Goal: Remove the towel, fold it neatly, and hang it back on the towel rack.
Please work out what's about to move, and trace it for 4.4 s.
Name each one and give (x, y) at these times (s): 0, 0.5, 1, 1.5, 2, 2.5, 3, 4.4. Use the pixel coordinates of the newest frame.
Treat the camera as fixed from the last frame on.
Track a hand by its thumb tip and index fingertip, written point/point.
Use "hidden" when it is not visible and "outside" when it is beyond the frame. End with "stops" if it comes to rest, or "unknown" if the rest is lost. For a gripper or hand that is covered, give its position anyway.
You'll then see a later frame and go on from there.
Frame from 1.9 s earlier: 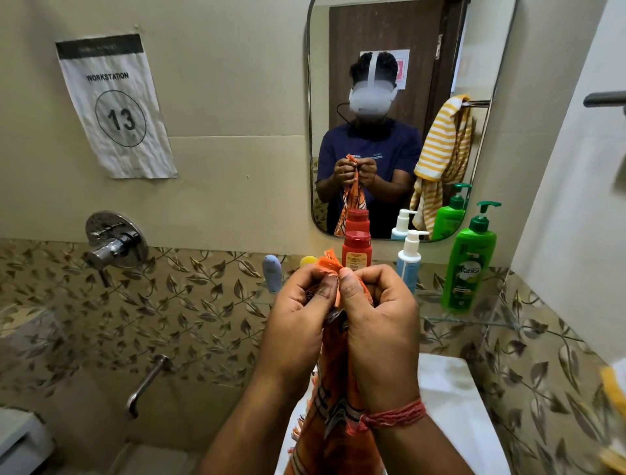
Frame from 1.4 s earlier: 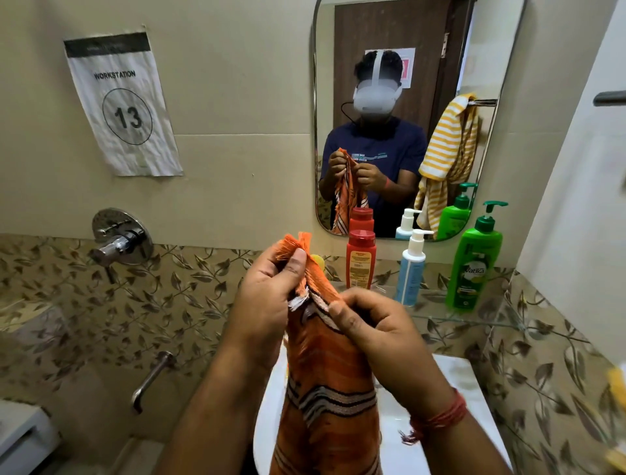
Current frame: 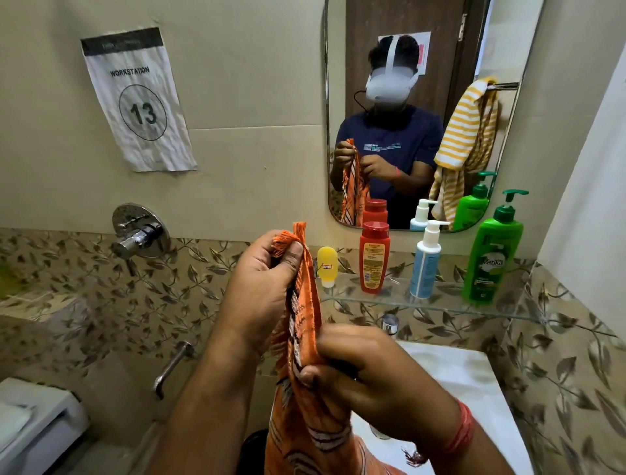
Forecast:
orange plaid towel: (308, 397) (295, 390) (289, 389) (266, 402) (251, 409) (241, 403) (234, 424) outside
left hand: (296, 241)/(309, 248) (269, 230)/(281, 236) (270, 228)/(286, 236) (181, 225)/(188, 223) (210, 218)/(221, 222) (220, 217)/(230, 222) (196, 224)/(206, 229) (160, 265)/(173, 269)
right hand: (298, 369)/(316, 376) (301, 365)/(301, 365) (302, 352)/(298, 364) (298, 420)/(306, 432) (273, 396)/(279, 404) (263, 380)/(258, 379) (256, 416)/(269, 426) (391, 449)/(402, 464)

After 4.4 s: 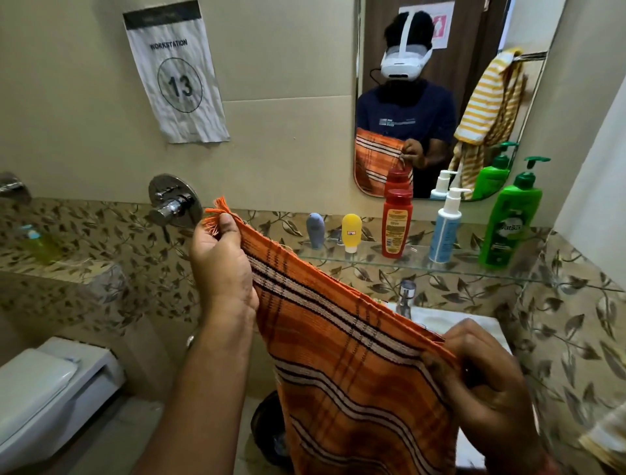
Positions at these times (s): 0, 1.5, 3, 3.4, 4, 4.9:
orange plaid towel: (357, 372) (383, 346) (351, 332) (344, 330) (334, 331) (352, 350)
left hand: (222, 213)/(233, 216) (260, 216)/(269, 212) (359, 198)/(369, 201) (352, 197)/(363, 197) (336, 204)/(342, 206) (293, 180)/(299, 186)
right hand: (425, 350)/(432, 364) (450, 273)/(452, 281) unknown

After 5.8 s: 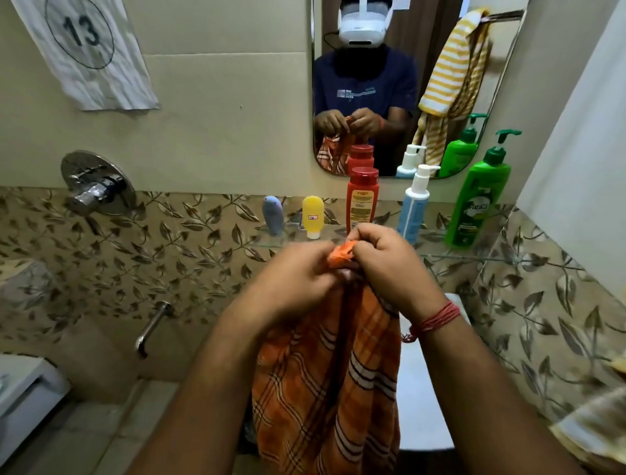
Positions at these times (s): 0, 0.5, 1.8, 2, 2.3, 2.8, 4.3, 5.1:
orange plaid towel: (331, 372) (324, 359) (373, 352) (376, 369) (361, 343) (368, 341) (369, 361) (372, 342)
left hand: (355, 275)/(355, 261) (355, 199)/(366, 211) (323, 199)/(310, 174) (383, 247)/(375, 260) (300, 195)/(295, 196) (297, 194)/(299, 208) (351, 179)/(356, 198) (364, 220)/(358, 224)
right hand: (349, 240)/(344, 255) (343, 242)/(327, 215) (425, 243)/(426, 258) (382, 241)/(388, 241) (428, 277)/(424, 280) (450, 273)/(451, 273) (458, 287)/(435, 270) (374, 216)/(369, 233)

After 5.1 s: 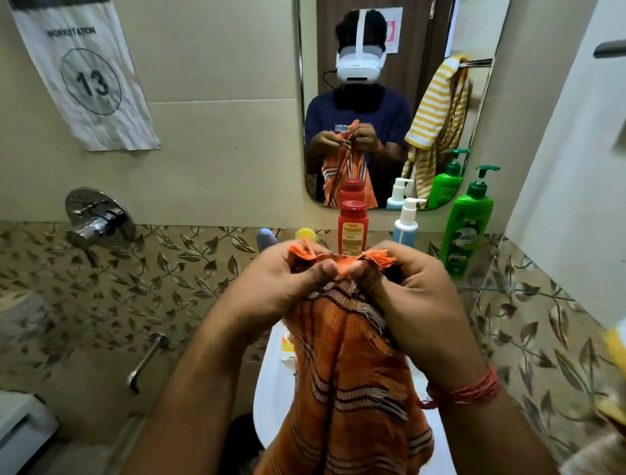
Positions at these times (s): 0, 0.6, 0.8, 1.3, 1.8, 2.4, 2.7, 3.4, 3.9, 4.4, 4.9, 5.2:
orange plaid towel: (350, 382) (345, 384) (349, 387) (340, 378) (345, 376) (348, 387) (337, 387) (342, 390) (346, 388) (341, 390) (334, 390) (333, 389)
left hand: (342, 259)/(340, 261) (344, 265)/(361, 257) (336, 261)/(356, 257) (307, 251)/(326, 252) (322, 253)/(347, 242) (341, 251)/(356, 258) (339, 264)/(348, 260) (306, 256)/(329, 263) (335, 267)/(346, 261) (316, 247)/(338, 248) (297, 243)/(324, 256) (293, 240)/(319, 257)
right hand: (349, 257)/(346, 272) (335, 278)/(365, 243) (332, 275)/(368, 236) (351, 288)/(348, 298) (357, 258)/(337, 256) (336, 261)/(341, 271) (341, 260)/(344, 272) (312, 285)/(325, 292) (336, 263)/(338, 282) (338, 270)/(332, 291) (335, 278)/(332, 296) (321, 281)/(327, 269)

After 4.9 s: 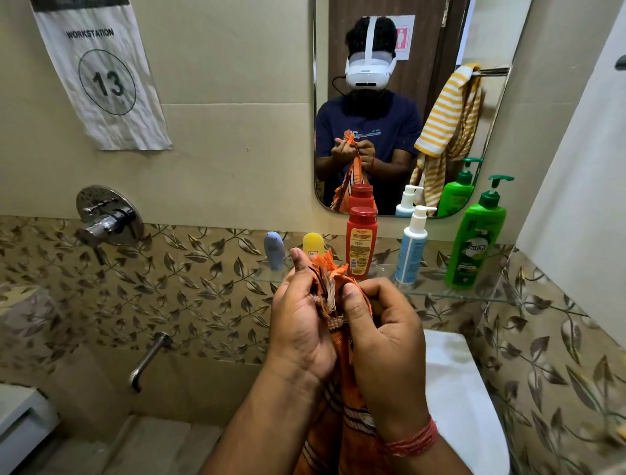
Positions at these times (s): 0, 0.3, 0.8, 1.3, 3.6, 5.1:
orange plaid towel: (342, 402) (342, 401) (348, 393) (338, 377) (231, 445) (349, 411)
left hand: (308, 249)/(334, 263) (304, 246)/(331, 264) (340, 273)/(350, 278) (309, 232)/(321, 242) (98, 229)/(95, 229) (352, 328)/(357, 313)
right hand: (347, 286)/(343, 304) (332, 289)/(338, 276) (343, 278)/(344, 288) (341, 312)/(335, 316) (286, 398)/(296, 420) (356, 325)/(363, 339)

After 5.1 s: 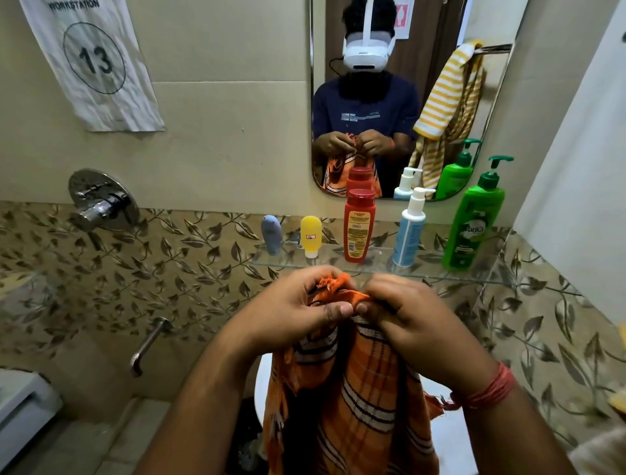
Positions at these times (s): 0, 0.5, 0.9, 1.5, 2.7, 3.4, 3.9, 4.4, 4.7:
orange plaid towel: (347, 387) (350, 384) (334, 366) (294, 362) (349, 406) (298, 409) (321, 401) (350, 406) (346, 399)
left hand: (351, 307)/(355, 293) (329, 291)/(346, 282) (251, 229)/(258, 215) (177, 226)/(168, 206) (265, 220)/(281, 236) (324, 243)/(340, 246) (324, 272)/(329, 272) (334, 277)/(351, 274) (325, 273)/(346, 275)
right hand: (354, 305)/(361, 318) (357, 325)/(363, 327) (373, 349)/(375, 352) (421, 353)/(411, 355) (456, 300)/(443, 258) (323, 296)/(328, 299) (342, 279)/(343, 284) (335, 274)/(350, 280) (335, 280)/(349, 281)

